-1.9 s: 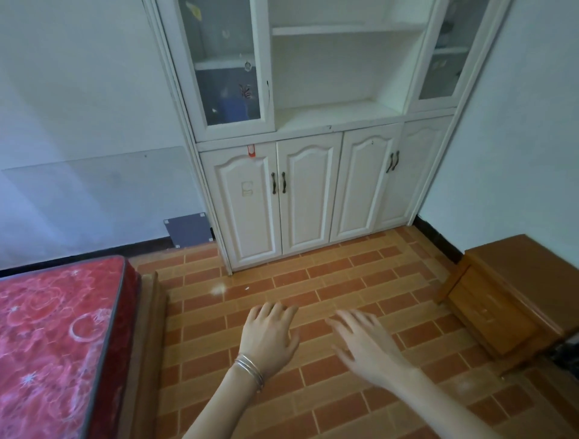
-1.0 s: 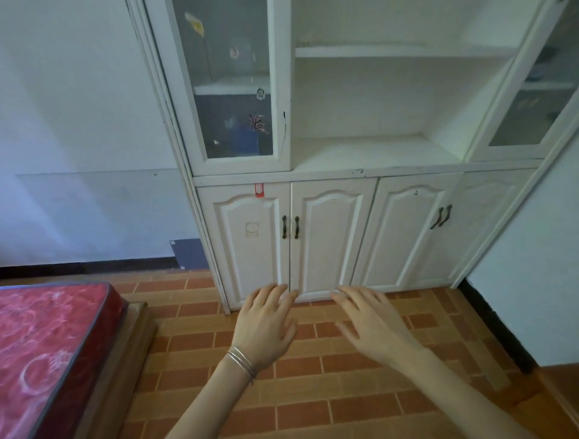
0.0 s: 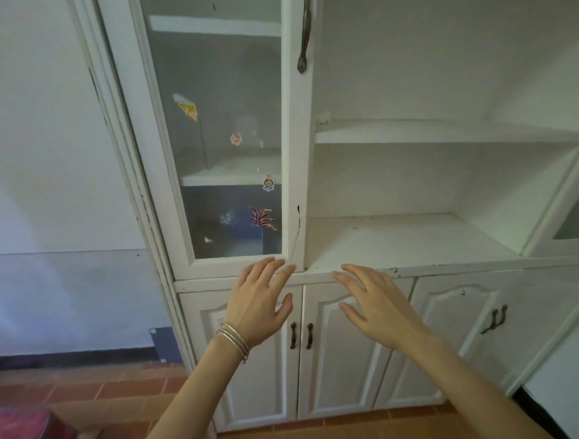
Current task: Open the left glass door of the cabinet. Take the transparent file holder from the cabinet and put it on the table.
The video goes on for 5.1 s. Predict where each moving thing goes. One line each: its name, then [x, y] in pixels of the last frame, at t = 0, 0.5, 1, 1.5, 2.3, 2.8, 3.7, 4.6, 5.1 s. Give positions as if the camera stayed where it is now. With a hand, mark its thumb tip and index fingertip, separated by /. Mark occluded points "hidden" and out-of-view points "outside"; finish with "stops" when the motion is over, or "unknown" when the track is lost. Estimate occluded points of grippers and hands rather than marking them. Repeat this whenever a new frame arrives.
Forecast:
white glass cabinet door with red and yellow stickers: [222, 113] [222, 113] [222, 113] [222, 113] [238, 18] outside outside outside [33, 51]
left hand: [290, 293]/[291, 269] [304, 200]/[304, 182] [315, 119]/[316, 101] [308, 79]/[313, 63] [316, 79]/[310, 68] [298, 76]/[301, 61] [114, 45]/[123, 42] outside [105, 194]/[116, 186]
right hand: [342, 301]/[338, 274] [346, 210]/[340, 191] [349, 135]/[343, 117] [346, 125]/[338, 109] [343, 129]/[335, 112] [311, 142]/[301, 122] [282, 167]/[251, 133] [100, 165]/[79, 125] [212, 191]/[203, 174]

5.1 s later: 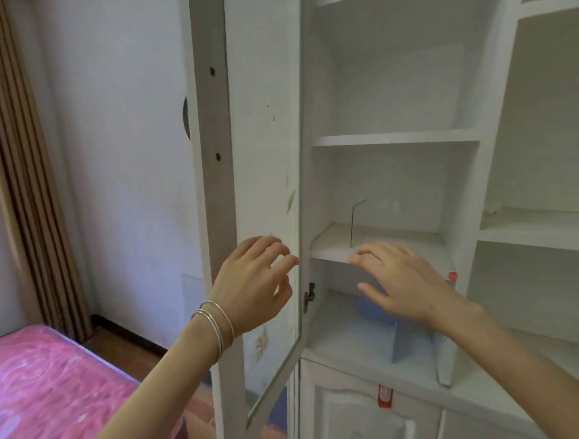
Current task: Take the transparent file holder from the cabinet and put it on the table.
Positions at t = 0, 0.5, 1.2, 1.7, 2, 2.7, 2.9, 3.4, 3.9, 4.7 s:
transparent file holder: [375, 223] [375, 223] [375, 223] [379, 220] [395, 238] [429, 360] [426, 417] outside hidden hidden
left hand: [286, 275]/[291, 267] [370, 267]/[366, 262] [340, 232]/[353, 215] [355, 223]/[360, 220] [378, 228]/[374, 228] [420, 312]/[400, 302] [429, 382]/[410, 367] outside unknown
right hand: [362, 284]/[355, 265] [429, 270]/[417, 259] [403, 233]/[396, 224] [409, 242]/[404, 230] [423, 254]/[415, 242] [438, 317]/[436, 308] [450, 396]/[452, 387] outside unknown

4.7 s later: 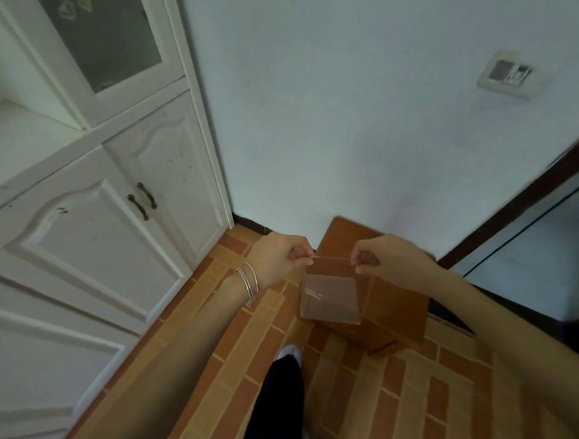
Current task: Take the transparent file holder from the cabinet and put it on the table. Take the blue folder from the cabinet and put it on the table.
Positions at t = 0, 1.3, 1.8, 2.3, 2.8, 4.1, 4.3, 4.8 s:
transparent file holder: [333, 290] [347, 221] [345, 212] [345, 210] [352, 182] hidden hidden hidden
left hand: [312, 260]/[310, 257] [336, 217]/[338, 218] [334, 204]/[337, 205] [334, 209]/[337, 204] [328, 162]/[329, 150] outside outside unknown
right hand: [353, 268]/[352, 266] [357, 223]/[357, 223] [357, 211]/[358, 211] [355, 218]/[352, 210] [360, 162]/[356, 142] [97, 403]/[29, 420] outside outside

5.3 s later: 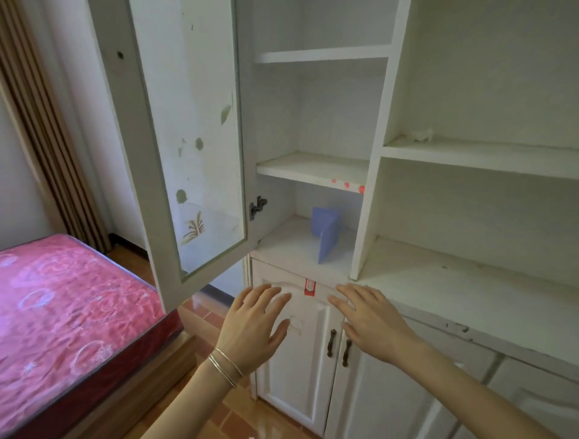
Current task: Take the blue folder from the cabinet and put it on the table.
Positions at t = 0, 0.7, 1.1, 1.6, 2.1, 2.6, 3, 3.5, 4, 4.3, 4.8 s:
blue plastic folder stand: [327, 232] [327, 232] [327, 232] [327, 233] [311, 239] [306, 327] outside hidden hidden hidden hidden
left hand: [289, 320]/[288, 301] [283, 267]/[287, 258] [289, 259]/[293, 252] [299, 254]/[298, 246] [286, 238]/[288, 237] [292, 293]/[294, 300] [387, 436]/outside unknown
right hand: [348, 333]/[336, 302] [336, 267]/[319, 252] [330, 249]/[319, 242] [323, 240]/[318, 237] [304, 230]/[304, 232] [311, 321]/[311, 317] outside unknown

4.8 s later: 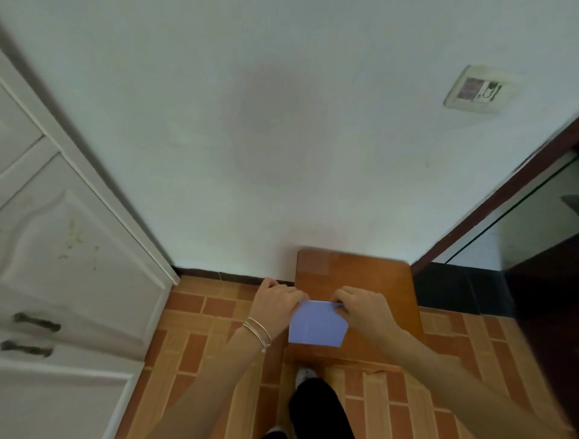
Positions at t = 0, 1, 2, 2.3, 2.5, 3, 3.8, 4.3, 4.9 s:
blue plastic folder stand: [318, 323] [320, 271] [317, 256] [318, 245] [318, 245] [318, 246] [318, 247] [318, 236] hidden
left hand: [294, 312]/[302, 308] [305, 266]/[308, 265] [302, 272]/[306, 252] [302, 266]/[306, 260] [301, 261]/[305, 254] [300, 254]/[304, 252] [303, 256]/[307, 249] [295, 226]/[290, 218] [124, 154]/[106, 139]
right hand: [338, 314]/[338, 312] [333, 273]/[333, 272] [330, 271]/[328, 254] [335, 263]/[332, 257] [335, 261]/[332, 253] [329, 255]/[334, 256] [336, 257]/[332, 249] [325, 230]/[326, 215] [190, 146]/[178, 131]

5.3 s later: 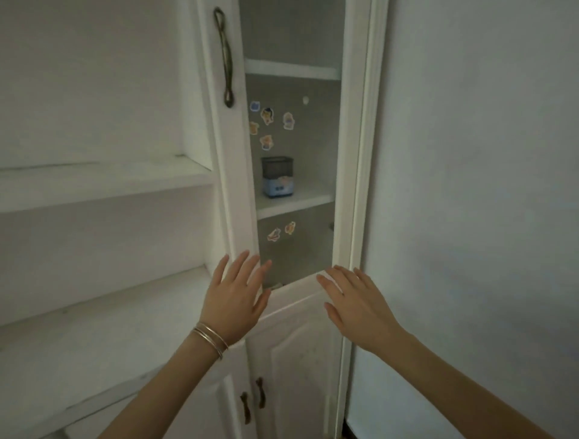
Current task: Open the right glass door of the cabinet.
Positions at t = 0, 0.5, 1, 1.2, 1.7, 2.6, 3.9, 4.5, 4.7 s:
white glass cabinet door with cluster of cartoon stickers: [291, 127] [291, 127] [285, 92] [288, 94] [284, 89] [293, 90] [459, 109] [465, 96] [459, 94]
left hand: [267, 290]/[263, 268] [190, 209]/[190, 192] [193, 205]/[195, 181] [192, 206]/[194, 180] [188, 211]/[193, 184] [198, 213]/[196, 175] [381, 253]/[375, 228] [330, 252]/[327, 231] [298, 232]/[297, 212]
right hand: [327, 302]/[324, 278] [243, 206]/[236, 181] [231, 186]/[222, 169] [235, 182]/[223, 169] [236, 188]/[228, 169] [242, 200]/[256, 180] [498, 216]/[496, 190] [478, 212]/[471, 189] [403, 207]/[396, 184]

